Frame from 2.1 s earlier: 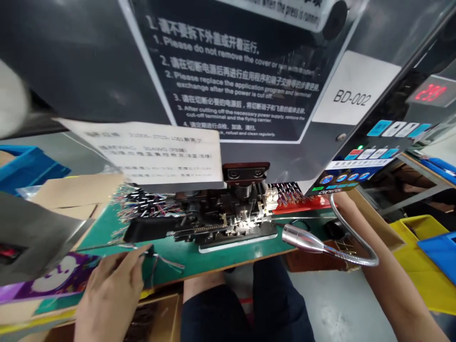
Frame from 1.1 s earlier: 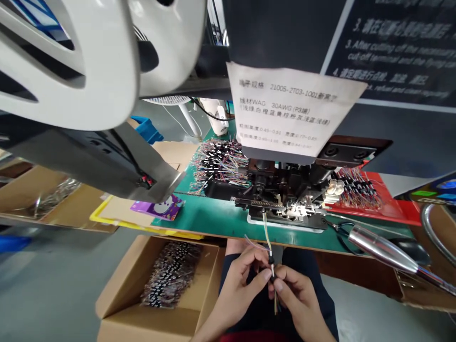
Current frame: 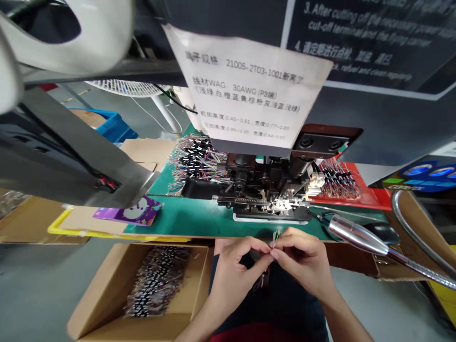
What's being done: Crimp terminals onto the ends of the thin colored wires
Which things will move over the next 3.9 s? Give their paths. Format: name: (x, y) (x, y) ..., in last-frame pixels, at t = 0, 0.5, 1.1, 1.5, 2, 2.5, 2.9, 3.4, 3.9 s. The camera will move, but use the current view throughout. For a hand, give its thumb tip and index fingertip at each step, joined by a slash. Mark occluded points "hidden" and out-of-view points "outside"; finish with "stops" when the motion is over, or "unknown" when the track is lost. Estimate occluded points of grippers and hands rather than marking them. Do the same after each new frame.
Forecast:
colored wire bundle with black sleeves: (269, 258) (270, 258) (268, 254) (272, 264) (274, 248) (269, 235) (270, 231) stops
left hand: (273, 251)/(270, 256) (275, 254)/(266, 260) (270, 251)/(262, 259) (273, 262)/(263, 271) (277, 247)/(270, 251) (270, 229)/(265, 236) (270, 223)/(268, 229) (271, 222)/(269, 226) (275, 224)/(272, 232)
right hand: (272, 251)/(270, 252) (273, 247)/(275, 258) (268, 249)/(263, 251) (275, 235)/(271, 244) (276, 230)/(268, 230) (272, 223)/(263, 231) (280, 209)/(270, 225) stops

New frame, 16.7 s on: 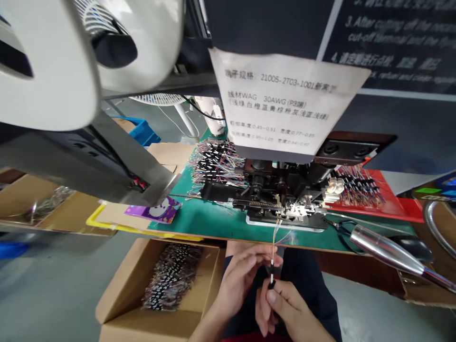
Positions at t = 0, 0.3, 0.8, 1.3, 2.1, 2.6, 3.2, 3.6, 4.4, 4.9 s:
left hand: (259, 258)/(272, 254) (276, 252)/(277, 248) (280, 257)/(274, 257) (277, 257)/(271, 259) (278, 258)/(272, 261) (278, 257)/(272, 262) (279, 259)/(273, 262) (275, 257)/(269, 260) (275, 255)/(270, 260) (272, 245)/(268, 242)
right hand: (266, 290)/(265, 320) (277, 290)/(267, 311) (280, 256)/(278, 258) (281, 258)/(282, 266) (276, 255)/(276, 255) (279, 254)/(272, 251) (275, 249)/(277, 258) (278, 246)/(279, 257) (276, 252)/(280, 260) (281, 265)/(281, 272)

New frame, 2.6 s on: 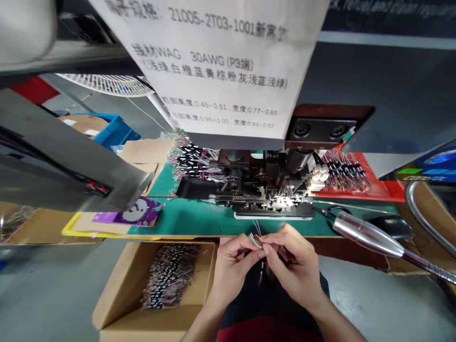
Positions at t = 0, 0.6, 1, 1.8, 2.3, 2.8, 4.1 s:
colored wire bundle with black sleeves: (263, 256) (263, 259) (262, 260) (262, 260) (262, 256) (269, 255) (275, 258)
left hand: (266, 249)/(262, 254) (268, 251)/(262, 254) (264, 249)/(258, 252) (264, 248)/(259, 252) (259, 238)/(256, 235) (268, 245)/(264, 249) (274, 254)/(270, 258)
right hand: (267, 247)/(259, 244) (262, 242)/(265, 250) (264, 239)/(267, 249) (264, 245)/(269, 252) (269, 256)/(269, 264) (295, 244)/(281, 241) (276, 248)/(277, 259)

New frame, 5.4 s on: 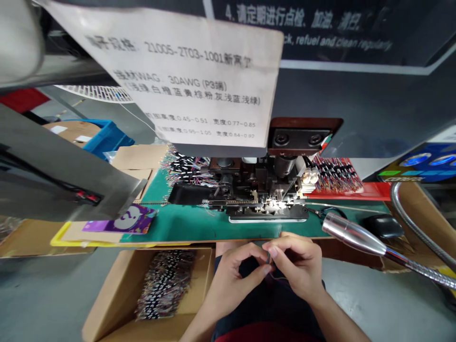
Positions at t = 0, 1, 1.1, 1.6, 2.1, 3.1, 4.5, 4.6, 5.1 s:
colored wire bundle with black sleeves: (270, 261) (264, 241) (264, 239) (266, 234) (268, 231) (266, 227) (268, 230) stops
left hand: (271, 264)/(268, 267) (264, 230)/(261, 236) (264, 228)/(261, 235) (264, 227)/(264, 231) (264, 224)/(264, 231) (264, 219)/(263, 227) (265, 222)/(264, 230) (266, 224)/(267, 233) (264, 225)/(264, 235)
right hand: (269, 247)/(263, 255) (267, 226)/(257, 231) (268, 224)/(257, 227) (267, 222)/(256, 222) (273, 212)/(264, 228) (270, 209)/(262, 228) (271, 211)/(269, 235) (268, 214)/(263, 231) (270, 215)/(264, 231)

